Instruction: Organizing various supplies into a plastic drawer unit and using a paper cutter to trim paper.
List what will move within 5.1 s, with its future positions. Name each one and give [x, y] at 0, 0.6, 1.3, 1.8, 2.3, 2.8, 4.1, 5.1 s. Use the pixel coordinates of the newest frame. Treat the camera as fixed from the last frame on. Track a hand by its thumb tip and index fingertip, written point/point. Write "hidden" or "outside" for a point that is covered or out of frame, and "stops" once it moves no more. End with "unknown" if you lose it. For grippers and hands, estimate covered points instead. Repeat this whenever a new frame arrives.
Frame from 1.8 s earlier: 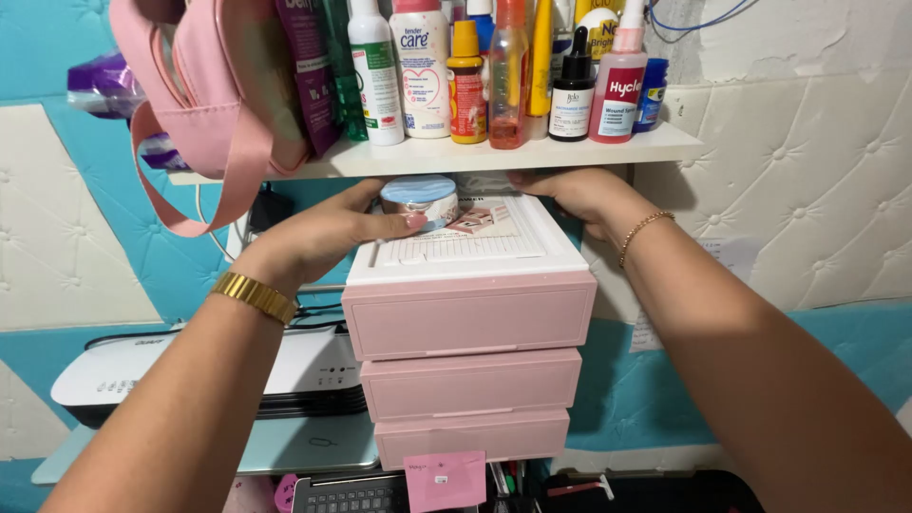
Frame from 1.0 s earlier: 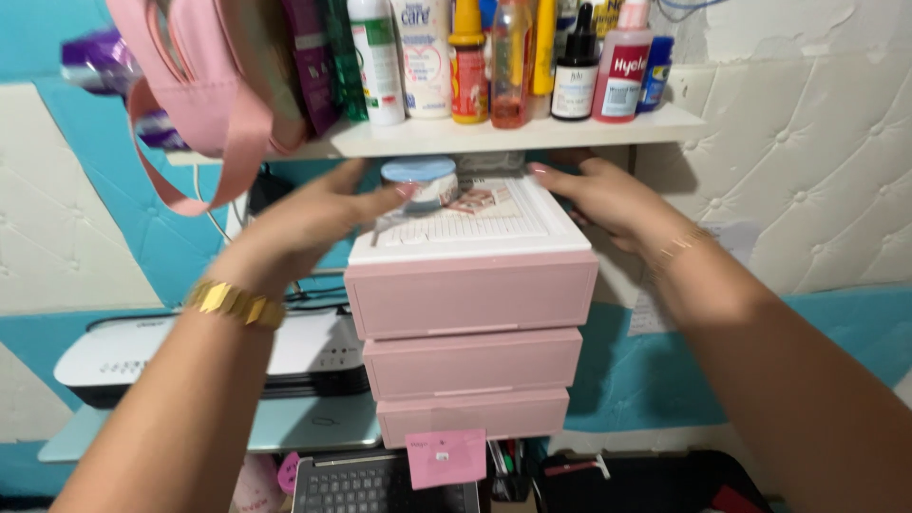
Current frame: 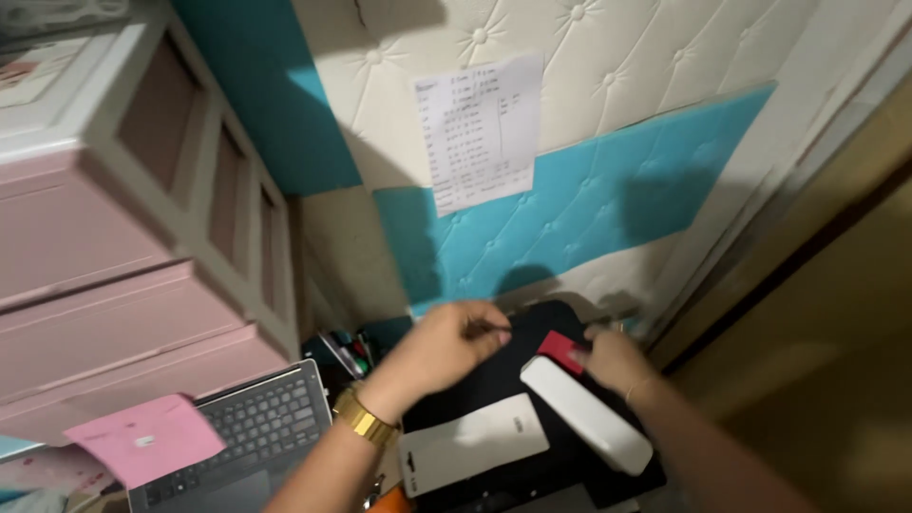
small red box: [561, 351] [553, 351] [412, 297] [408, 392] [533, 391] [551, 297] hidden [365, 115]
pink plastic drawer: [78, 235] [78, 235] [78, 235] [78, 235] [78, 235] [78, 235] [187, 146] [233, 200]
left hand: [505, 340]/[504, 333] [535, 359]/[526, 349] [401, 340]/[374, 313] [363, 391]/[368, 362] [508, 357]/[517, 354] [427, 391]/[346, 308] [36, 285]/outside outside
right hand: [572, 354]/[586, 333] [542, 365]/[546, 354] [430, 306]/[415, 274] [513, 310]/[481, 301] [635, 387]/[634, 373] [565, 322]/[536, 277] [513, 148]/[483, 67] [576, 163]/[482, 133]

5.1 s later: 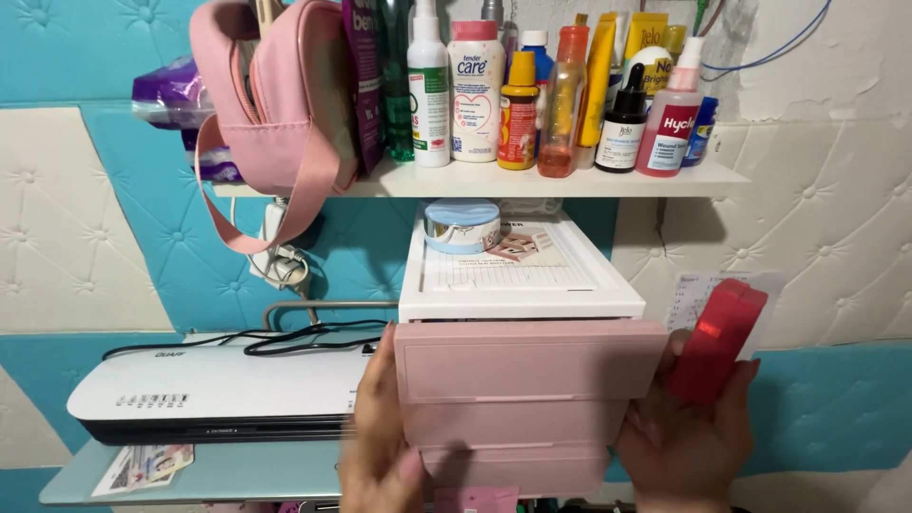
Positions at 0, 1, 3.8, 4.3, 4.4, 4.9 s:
small red box: [715, 342] [738, 334] [648, 362] [620, 308] stops
pink plastic drawer: [529, 362] [549, 385] hidden hidden hidden [634, 414]
blue and white battery pack: hidden [506, 331] [506, 331] [586, 431] [582, 430] [576, 374]
left hand: [417, 443]/[397, 336] [395, 400]/[404, 399] unknown
right hand: [766, 369]/[685, 338] [763, 353]/[698, 312] [699, 410]/[644, 362] [634, 382]/[610, 385] [627, 386]/[609, 388] [710, 343]/[662, 257]

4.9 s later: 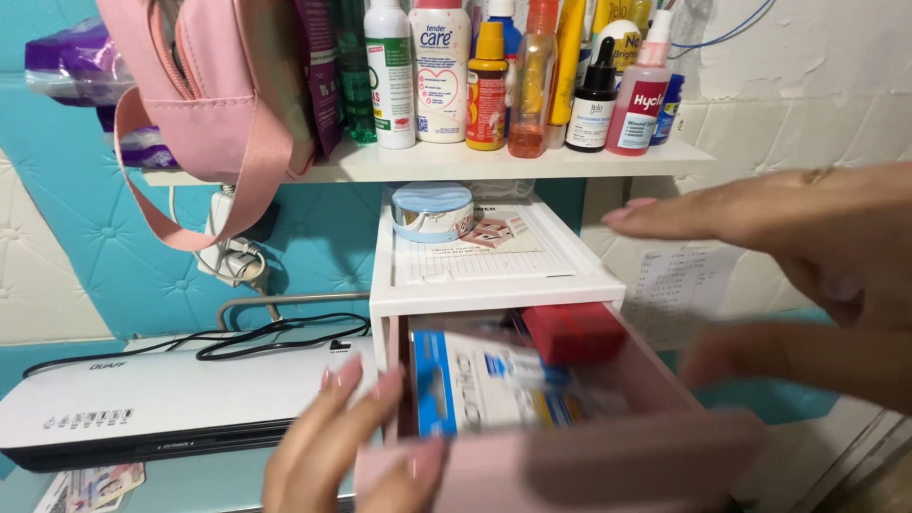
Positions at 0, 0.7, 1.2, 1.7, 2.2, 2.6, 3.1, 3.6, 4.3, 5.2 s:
pink plastic drawer: [549, 435] [492, 362] [418, 492] stops
long pink case with white lid: hidden hidden outside outside outside outside outside outside outside [299, 274]
left hand: [440, 465]/[407, 394] [430, 378]/[348, 285] [420, 488]/[300, 369] unknown
right hand: [630, 355]/[582, 251] [571, 365]/[575, 285] [757, 248]/[628, 236] [613, 352]/[577, 311] [414, 156]/[430, 119] [254, 123]/[254, 74] [284, 149]/[291, 87] outside/[649, 503] outside [421, 410]/[300, 251]

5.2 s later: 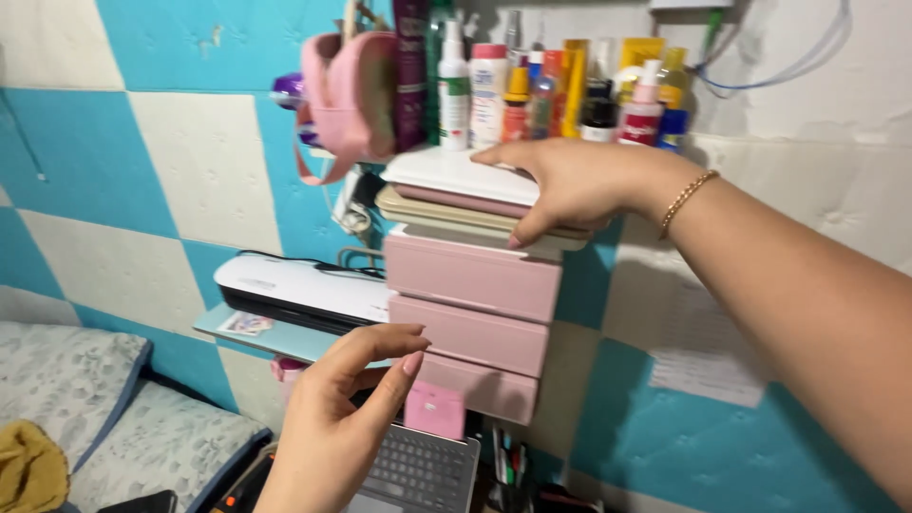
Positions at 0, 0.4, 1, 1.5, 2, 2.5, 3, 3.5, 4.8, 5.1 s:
long pink case with white lid: [477, 182] [508, 174] [605, 197] [587, 202] [607, 212] [678, 213] [709, 216] [704, 242] [697, 226] [682, 189]
long cream case with beige lid: [477, 221] [505, 214] [645, 249] [623, 253] [624, 260] [700, 262] [742, 269] [759, 311] [724, 284] [715, 252]
round container with light blue lid: hidden hidden hidden hidden [509, 195] [504, 198] [532, 197] [523, 189] stops
lavender oval case: hidden hidden hidden hidden hidden hidden hidden [518, 197] [471, 216] [546, 231]
left hand: [413, 359]/[423, 334] [394, 274]/[400, 263] [506, 198]/[507, 190] [517, 205]/[517, 197] [522, 203]/[512, 191] [535, 208]/[511, 217] [566, 222]/[535, 215] [526, 228]/[492, 210] [467, 223]/[459, 216] [551, 255]/[508, 231]
right hand: [516, 247]/[480, 157] [542, 243]/[506, 153] [608, 248]/[621, 169] [582, 246]/[623, 182] [579, 246]/[631, 183] [651, 248]/[703, 179] [691, 251]/[746, 178] [709, 288]/[767, 210] [686, 270]/[714, 183] [686, 246]/[710, 153]

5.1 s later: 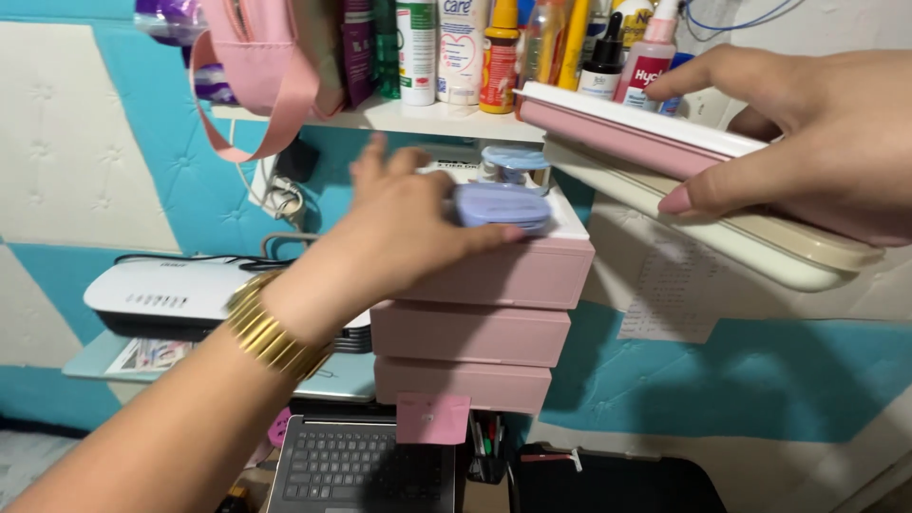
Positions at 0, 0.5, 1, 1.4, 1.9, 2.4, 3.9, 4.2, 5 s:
long pink case with white lid: [670, 143] [660, 143] [478, 152] [466, 96] [542, 113] [557, 99] [559, 109] [380, 206] [415, 181]
long cream case with beige lid: [701, 217] [681, 215] [502, 206] [468, 185] [489, 186] [449, 163] [451, 155] stops
lavender oval case: [502, 208] [535, 209] [533, 194] [531, 178] stops
left hand: [511, 238]/[439, 207] [538, 238]/[473, 210] [368, 178]/[341, 152] [429, 207]/[344, 152] [535, 249]/[424, 141] [507, 214]/[419, 154] [397, 90]/[401, 136] [294, 120]/[339, 133] [391, 133]/[408, 135]
right hand: [675, 213]/[678, 95] [652, 215]/[660, 91] [449, 197]/[444, 116] [442, 119]/[464, 76] [488, 114]/[517, 131] [503, 94]/[520, 96] [523, 125]/[545, 47] [326, 158]/[381, 154] [615, 179]/[592, 173]

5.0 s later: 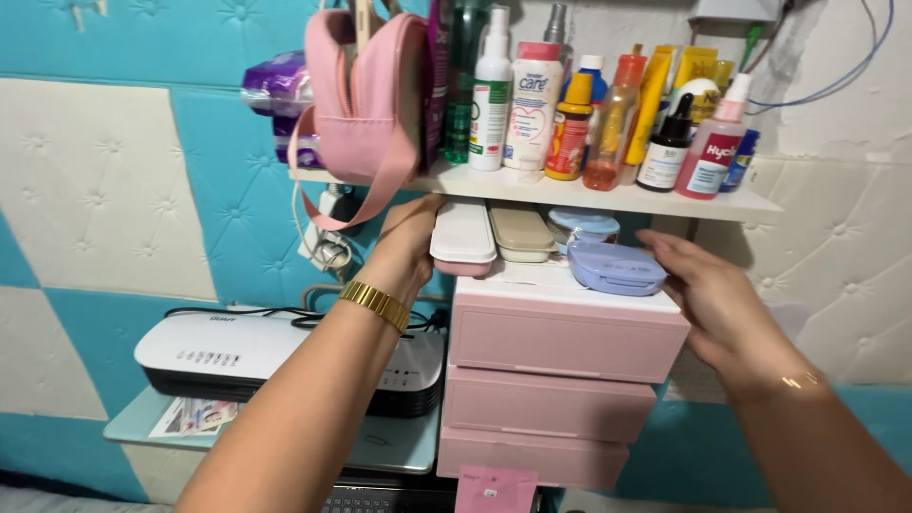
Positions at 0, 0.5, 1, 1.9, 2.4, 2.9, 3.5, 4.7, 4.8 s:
long pink case with white lid: [463, 237] [459, 221] [457, 222] [457, 227] [451, 221] [459, 221] [455, 204] [427, 204] [432, 206]
round container with light blue lid: [583, 228] [583, 228] [583, 228] [583, 228] [583, 228] [576, 210] [581, 204] [661, 237] [681, 263]
clear box of floss picks: hidden [617, 222] [613, 229] [672, 292] [701, 285] [685, 272] [676, 266] [715, 314] [735, 343]
left hand: [445, 193]/[459, 195] [432, 191]/[450, 189] [435, 191]/[458, 192] [441, 197]/[467, 196] [437, 194]/[462, 193] [444, 197]/[461, 210] [474, 222]/[439, 205] [481, 213]/[384, 198] [484, 208]/[382, 193]
right hand: [661, 242]/[635, 235] [622, 209]/[605, 213] [605, 236]/[603, 235] [707, 284]/[679, 276] [626, 216]/[599, 227] [587, 222]/[585, 245] [583, 219]/[586, 247] [654, 239]/[623, 249] [673, 266]/[629, 263]

